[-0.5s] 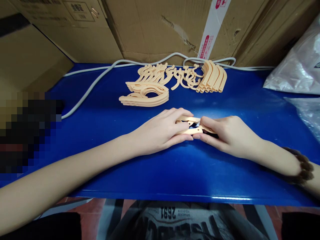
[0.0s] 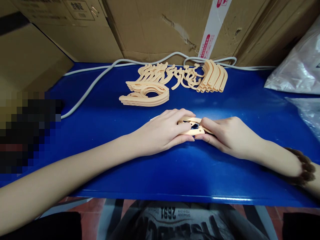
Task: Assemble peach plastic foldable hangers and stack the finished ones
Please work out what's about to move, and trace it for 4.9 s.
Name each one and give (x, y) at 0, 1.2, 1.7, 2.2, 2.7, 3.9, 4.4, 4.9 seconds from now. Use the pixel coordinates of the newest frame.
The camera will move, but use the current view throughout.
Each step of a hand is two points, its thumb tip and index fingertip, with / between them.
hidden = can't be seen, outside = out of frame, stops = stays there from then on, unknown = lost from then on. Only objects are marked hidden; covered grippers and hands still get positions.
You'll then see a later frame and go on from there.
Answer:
peach plastic foldable hanger: (193, 127) (192, 127) (191, 130) (188, 134) (188, 127) (185, 132) stops
left hand: (192, 138)/(193, 133) (193, 139)/(193, 135) (195, 145)/(189, 136) (187, 133)/(188, 128) (183, 126)/(187, 124) (187, 128)/(185, 122) stops
right hand: (196, 136)/(206, 135) (197, 136)/(200, 133) (198, 141)/(209, 140) (197, 156)/(215, 150) (195, 145)/(202, 135) (194, 161)/(199, 154) (193, 161)/(199, 155) (193, 158)/(198, 152)

